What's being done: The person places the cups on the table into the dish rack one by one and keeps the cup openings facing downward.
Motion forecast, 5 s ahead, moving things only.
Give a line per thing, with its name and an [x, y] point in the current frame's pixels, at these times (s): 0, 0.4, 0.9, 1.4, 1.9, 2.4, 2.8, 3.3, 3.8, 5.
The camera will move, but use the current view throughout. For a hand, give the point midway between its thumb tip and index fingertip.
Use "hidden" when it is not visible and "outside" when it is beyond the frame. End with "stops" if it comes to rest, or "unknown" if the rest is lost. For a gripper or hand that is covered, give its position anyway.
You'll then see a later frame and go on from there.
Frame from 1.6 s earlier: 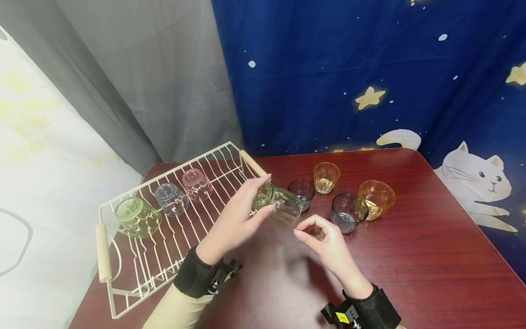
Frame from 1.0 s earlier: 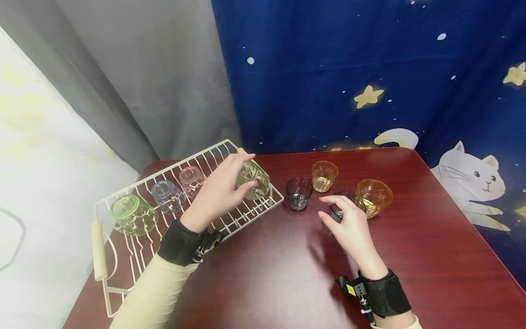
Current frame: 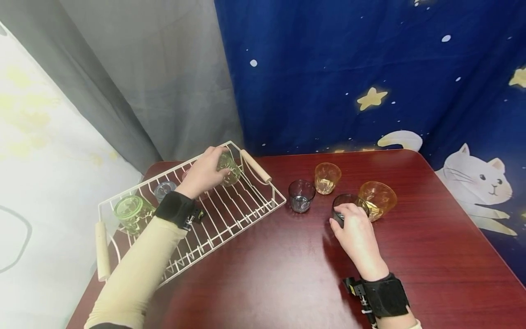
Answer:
large dark gray glass cup: [344, 209] [344, 209] [346, 209] [345, 210] [341, 211] [340, 211] [336, 207] [331, 206] [324, 206] [311, 213]
left hand: [233, 159] [230, 161] [229, 160] [228, 160] [227, 160] [228, 159] [232, 154] [248, 155] [257, 167] [280, 209]
right hand: [337, 214] [338, 215] [339, 215] [338, 216] [335, 217] [335, 214] [334, 212] [331, 211] [328, 210] [326, 218]

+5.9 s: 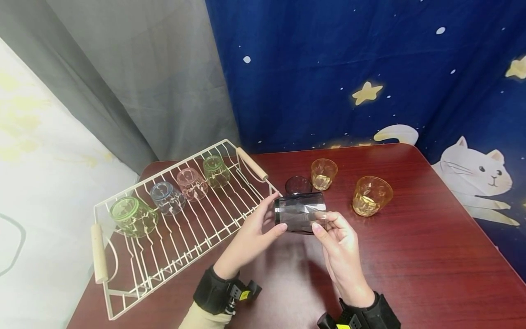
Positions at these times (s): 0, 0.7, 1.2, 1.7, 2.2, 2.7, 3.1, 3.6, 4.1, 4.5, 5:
large dark gray glass cup: [300, 213] [292, 212] [276, 208] [240, 204] [190, 210] [153, 231] [143, 245] [138, 253] stops
large amber glass cup: [372, 196] [372, 196] [372, 196] [372, 196] [372, 196] [370, 193] [370, 193] [369, 193] [368, 193] [364, 197] [356, 194]
left hand: [287, 208] [277, 201] [266, 196] [235, 194] [186, 203] [150, 223] [140, 235] [133, 244] [133, 247] [133, 245] [145, 229]
right hand: [320, 223] [311, 223] [297, 231] [317, 215] [359, 193] [364, 192] [364, 196] [365, 197] [365, 197] [364, 197] [360, 193]

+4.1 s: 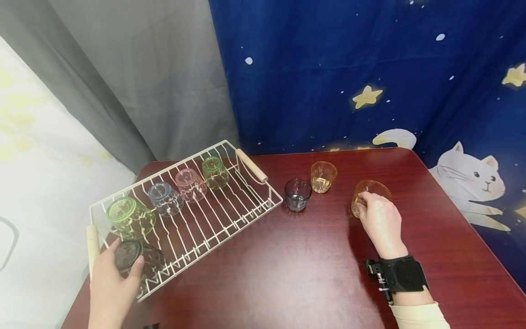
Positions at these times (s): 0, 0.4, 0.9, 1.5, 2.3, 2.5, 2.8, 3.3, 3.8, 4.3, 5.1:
large amber glass cup: [368, 196] [364, 200] [357, 197] [336, 195] [320, 199] [315, 202] [307, 207] [298, 212] [293, 213] [284, 211] [231, 203]
left hand: [130, 249] [131, 247] [143, 231] [190, 213] [241, 205] [252, 205] [269, 206] [282, 204] [278, 204] [269, 200] [220, 191]
right hand: [364, 200] [364, 200] [360, 196] [348, 199] [338, 208] [335, 211] [327, 216] [318, 222] [315, 226] [303, 234] [298, 223]

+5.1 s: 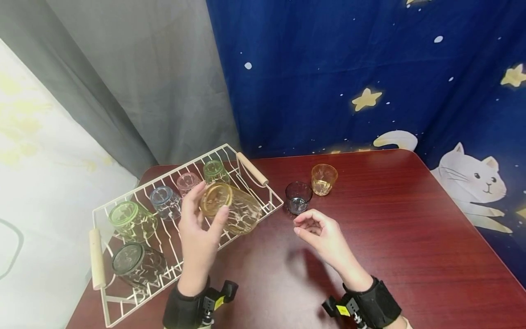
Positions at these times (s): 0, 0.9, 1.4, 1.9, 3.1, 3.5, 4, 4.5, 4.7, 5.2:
large amber glass cup: [231, 207] [190, 229] [185, 239] [183, 243] [182, 249] [173, 253] stops
small dark gray glass cup: [298, 197] [298, 197] [297, 196] [297, 197] [300, 197] [304, 191] [309, 188] [301, 201] [297, 208] [294, 214]
left hand: [220, 194] [179, 215] [177, 224] [176, 229] [175, 229] [178, 227] [191, 208] [238, 204] [251, 205] [275, 206]
right hand: [299, 226] [299, 198] [295, 200] [295, 204] [300, 198] [304, 194] [309, 193] [308, 202] [307, 207] [304, 214]

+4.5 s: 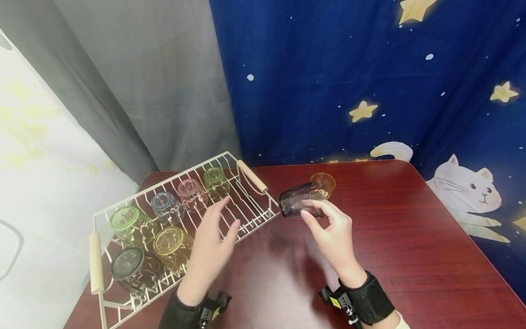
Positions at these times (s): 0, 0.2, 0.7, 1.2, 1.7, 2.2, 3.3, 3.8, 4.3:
small dark gray glass cup: [298, 199] [295, 205] [290, 211] [286, 214] [283, 216] [275, 213] [233, 207] [213, 210] [210, 220]
left hand: [237, 208] [251, 210] [274, 211] [276, 212] [272, 211] [266, 207] [229, 202] [212, 203] [212, 211]
right hand: [306, 207] [305, 212] [302, 219] [298, 224] [295, 226] [290, 229] [295, 221] [310, 197] [317, 190]

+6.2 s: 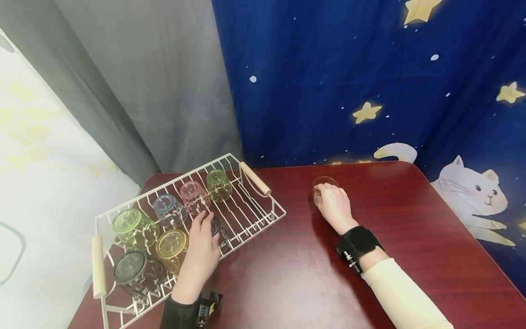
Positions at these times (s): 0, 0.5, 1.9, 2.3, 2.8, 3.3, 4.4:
small amber glass cup: [324, 187] [322, 188] [301, 192] [293, 198] [287, 208] [286, 210] [279, 207]
left hand: [218, 222] [220, 223] [251, 205] [269, 203] [275, 204] [276, 203] [269, 194]
right hand: [321, 192] [323, 191] [316, 195] [311, 204] [306, 217] [305, 219] [298, 224]

